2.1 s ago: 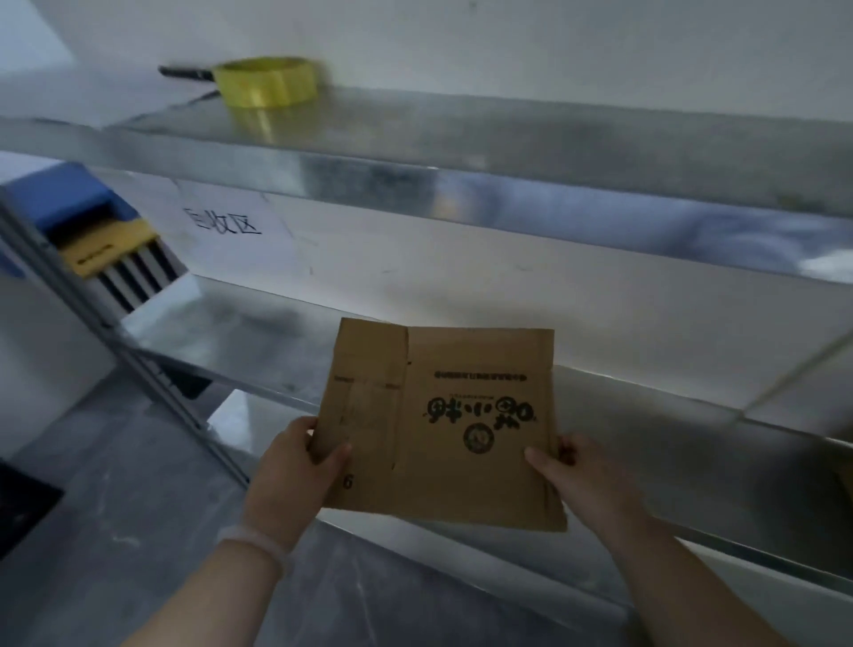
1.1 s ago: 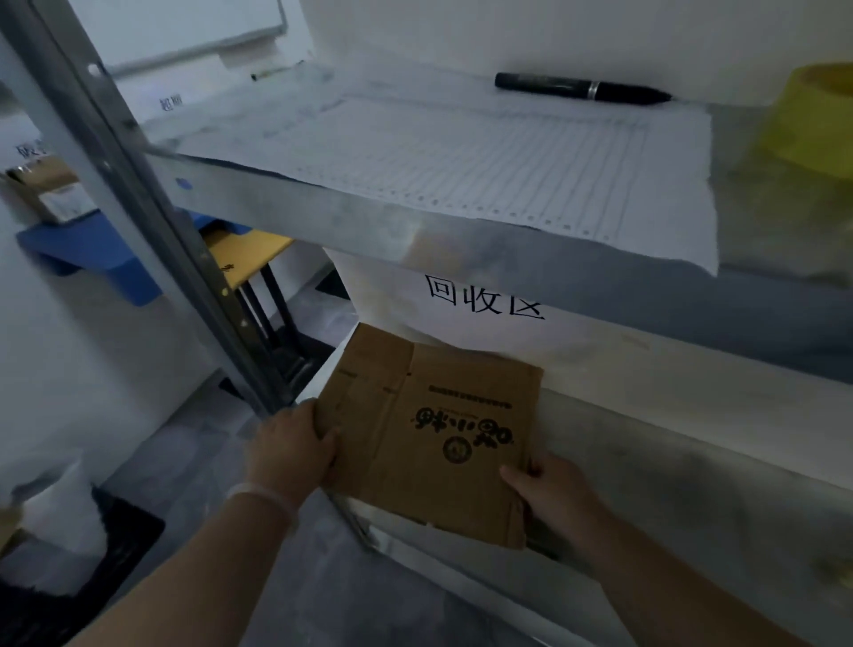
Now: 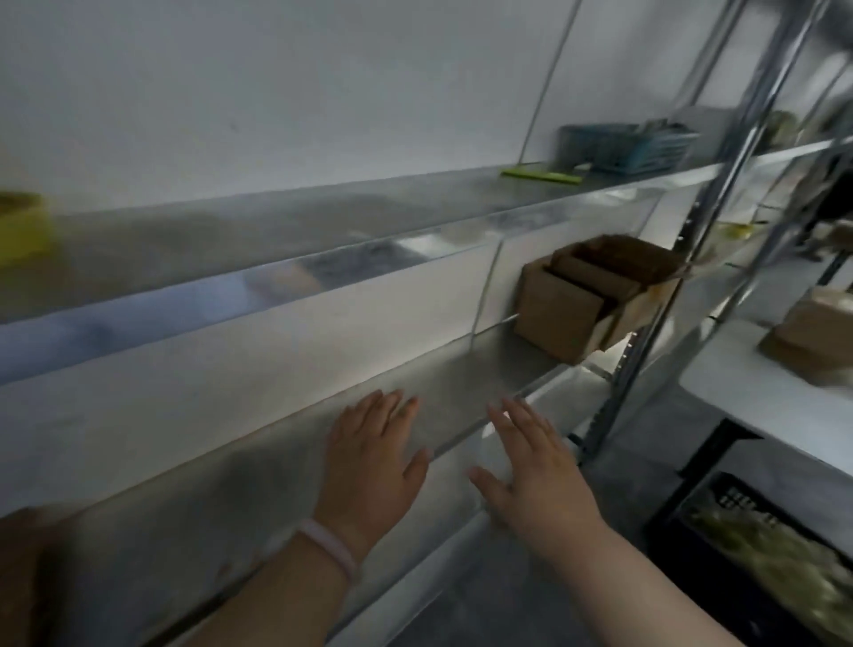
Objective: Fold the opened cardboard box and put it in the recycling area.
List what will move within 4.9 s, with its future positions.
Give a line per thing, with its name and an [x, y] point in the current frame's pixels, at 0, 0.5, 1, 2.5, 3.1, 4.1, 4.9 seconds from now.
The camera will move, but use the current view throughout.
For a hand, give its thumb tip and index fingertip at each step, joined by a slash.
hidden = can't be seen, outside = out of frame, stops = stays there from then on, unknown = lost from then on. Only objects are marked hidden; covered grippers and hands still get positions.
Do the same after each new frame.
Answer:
small brown cardboard box with shipping label: [565, 310] [565, 310] [565, 310] [519, 335] [519, 334] [501, 350] [510, 342]
left hand: [425, 448]/[414, 399] [588, 373]/[573, 339] [605, 313]/[590, 287] [552, 314]/[516, 307] [499, 310]/[514, 313] [478, 314]/[487, 316] [523, 353]/[515, 351]
right hand: [470, 464]/[489, 397] [623, 392]/[642, 350] [626, 324]/[637, 304] [571, 320]/[561, 317] [588, 295]/[580, 299] [525, 294]/[510, 277] [506, 332]/[484, 319]

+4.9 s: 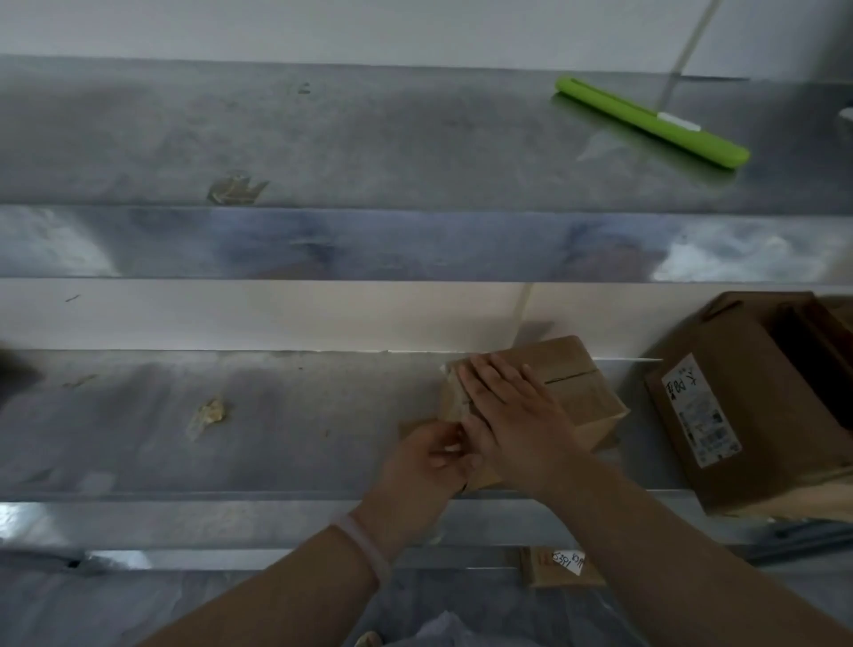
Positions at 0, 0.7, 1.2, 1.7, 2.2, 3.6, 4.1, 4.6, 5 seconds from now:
small brown cardboard box with shipping label: [526, 407] [530, 419] [537, 421] [534, 421] [531, 414] [518, 411] [513, 418] stops
strip of clear packing tape: hidden [458, 420] [471, 415] [471, 395] [465, 383] [451, 386] [450, 395] stops
left hand: [476, 456]/[475, 441] [448, 435]/[445, 436] [444, 411]/[441, 423] [456, 398]/[444, 380] [448, 384]/[462, 379] [441, 391]/[447, 389] [454, 361]/[454, 375] [439, 362]/[440, 372] [436, 378]/[440, 370]
right hand: [467, 408]/[460, 362] [493, 426]/[483, 370] [493, 429]/[485, 370] [491, 433]/[482, 375] [493, 433]/[484, 373] [490, 436]/[476, 380] [488, 417]/[473, 389] [487, 423]/[473, 396] [487, 423]/[471, 396]

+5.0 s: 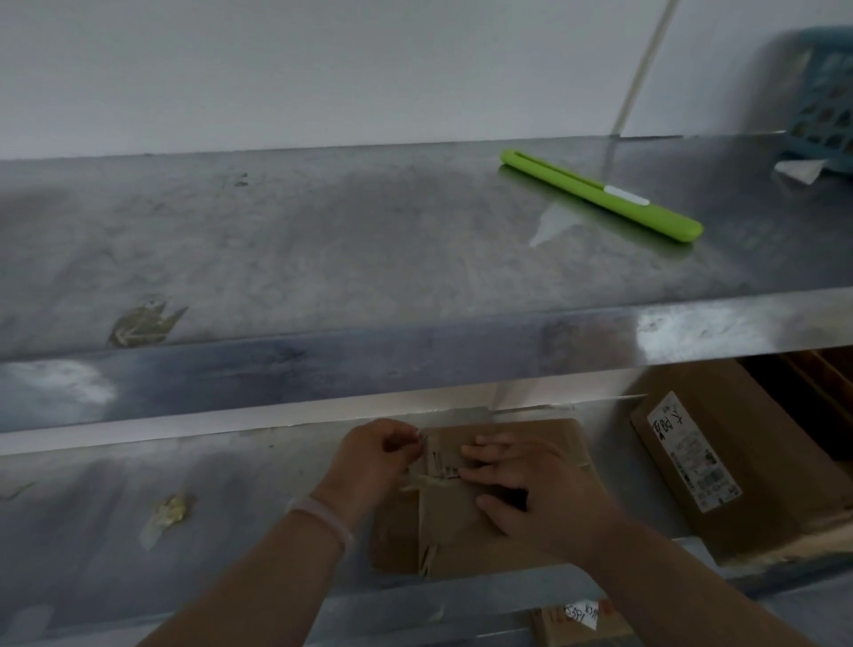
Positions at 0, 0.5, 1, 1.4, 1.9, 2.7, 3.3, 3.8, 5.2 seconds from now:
strip of clear packing tape: [426, 480] [426, 480] [427, 492] [430, 486] [429, 480] [450, 460] [484, 458] [542, 422] [544, 460]
left hand: [417, 446]/[420, 438] [415, 412]/[413, 421] [398, 490]/[407, 491] [431, 498]/[416, 482] [416, 466]/[412, 457] [444, 457]/[447, 458] [496, 462]/[473, 441] [501, 486]/[499, 440] [513, 489]/[504, 450]
right hand: [475, 497]/[455, 467] [476, 500]/[456, 470] [473, 501]/[455, 470] [474, 502]/[454, 471] [475, 506]/[454, 446] [476, 504]/[457, 450] [490, 460]/[485, 446] [559, 413]/[558, 414] [550, 459]/[532, 444]

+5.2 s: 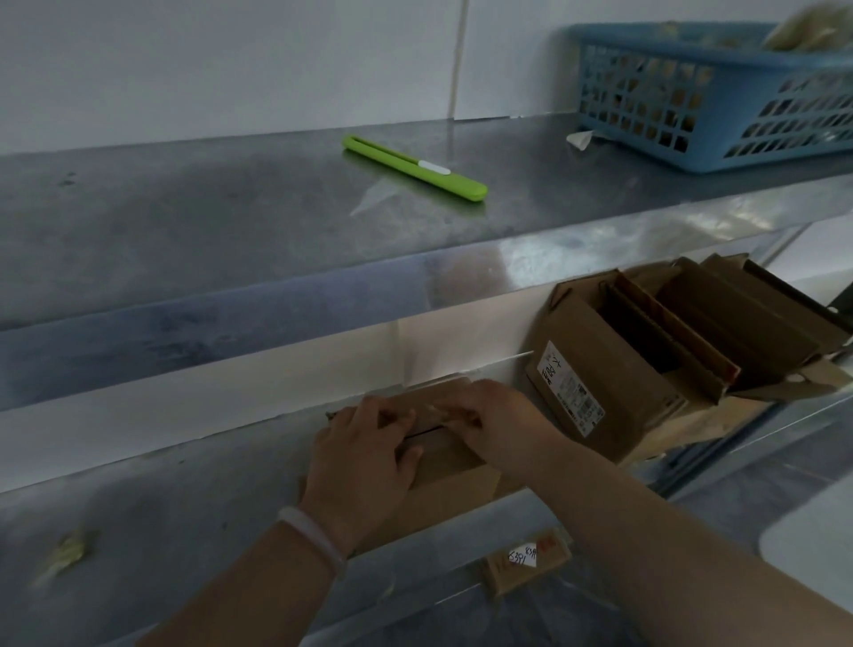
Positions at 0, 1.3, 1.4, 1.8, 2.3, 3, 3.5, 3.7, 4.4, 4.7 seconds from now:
small brown cardboard box with shipping label: [407, 464] [422, 458] [422, 458] [426, 458] stops
strip of clear packing tape: [439, 415] [459, 416] stops
right hand: [444, 413]/[430, 404] [502, 442]/[500, 455] [502, 449]/[503, 455] [505, 439]/[502, 450] [496, 431]/[492, 434] [496, 447]/[504, 448] [505, 443]/[506, 455] [502, 453]/[512, 464] [501, 356]/[506, 353] [497, 371]/[514, 346]

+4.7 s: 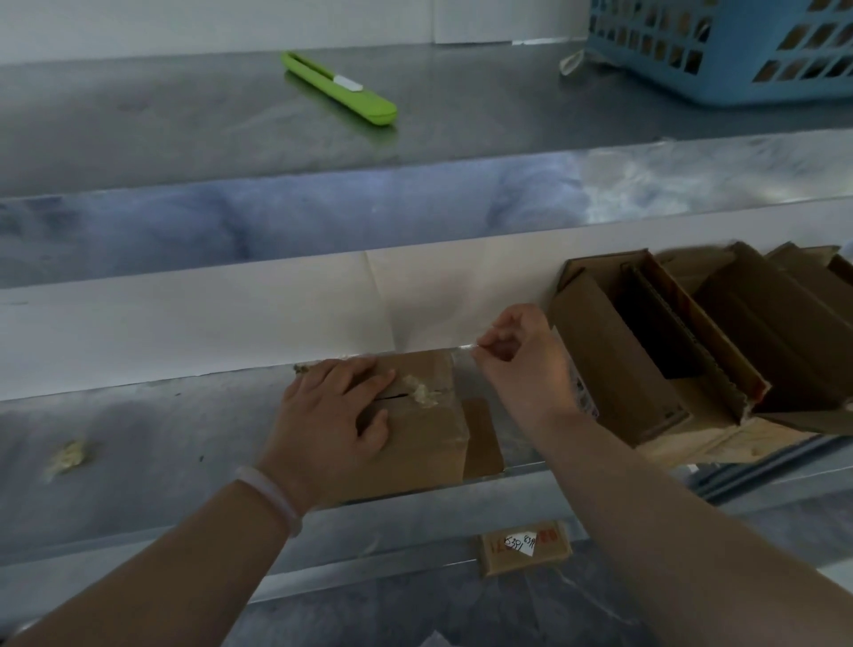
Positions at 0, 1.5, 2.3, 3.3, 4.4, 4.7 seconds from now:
strip of clear packing tape: [420, 391] [420, 391] [423, 385] [420, 415] [431, 384] [431, 383]
right hand: [475, 348]/[492, 322] [489, 317]/[492, 309] [445, 367]/[424, 348] [449, 378]/[447, 386] [484, 364]/[483, 376] [506, 345]/[494, 337]

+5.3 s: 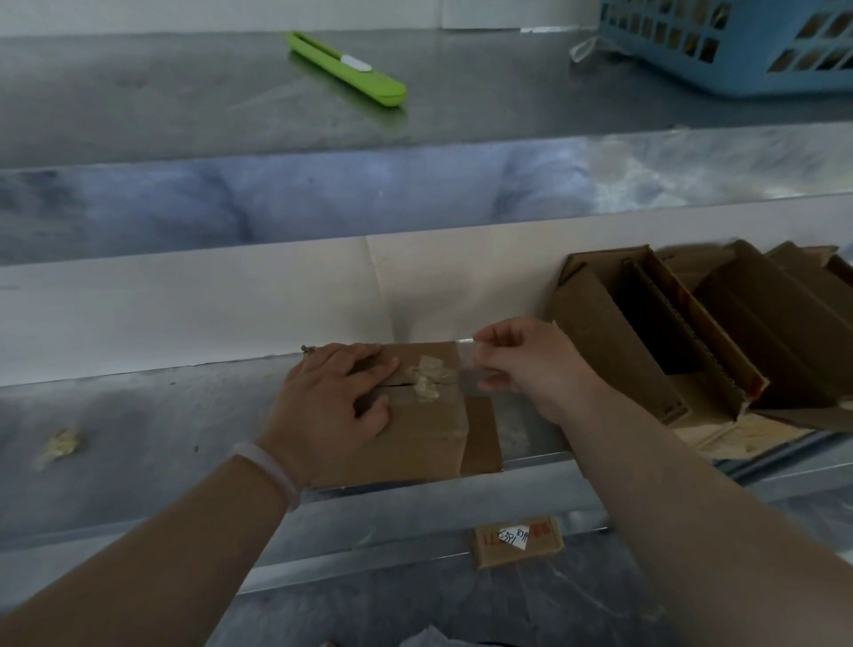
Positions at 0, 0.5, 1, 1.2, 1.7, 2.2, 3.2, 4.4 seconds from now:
strip of clear packing tape: [429, 378] [429, 376] [423, 384] [421, 382] [463, 378] [460, 368] hidden [462, 378]
right hand: [470, 351]/[472, 338] [457, 379]/[458, 369] [419, 372]/[420, 352] [398, 385]/[418, 373] [459, 375]/[461, 370] [442, 377]/[440, 355] [423, 385]/[433, 383] [453, 376]/[462, 377]

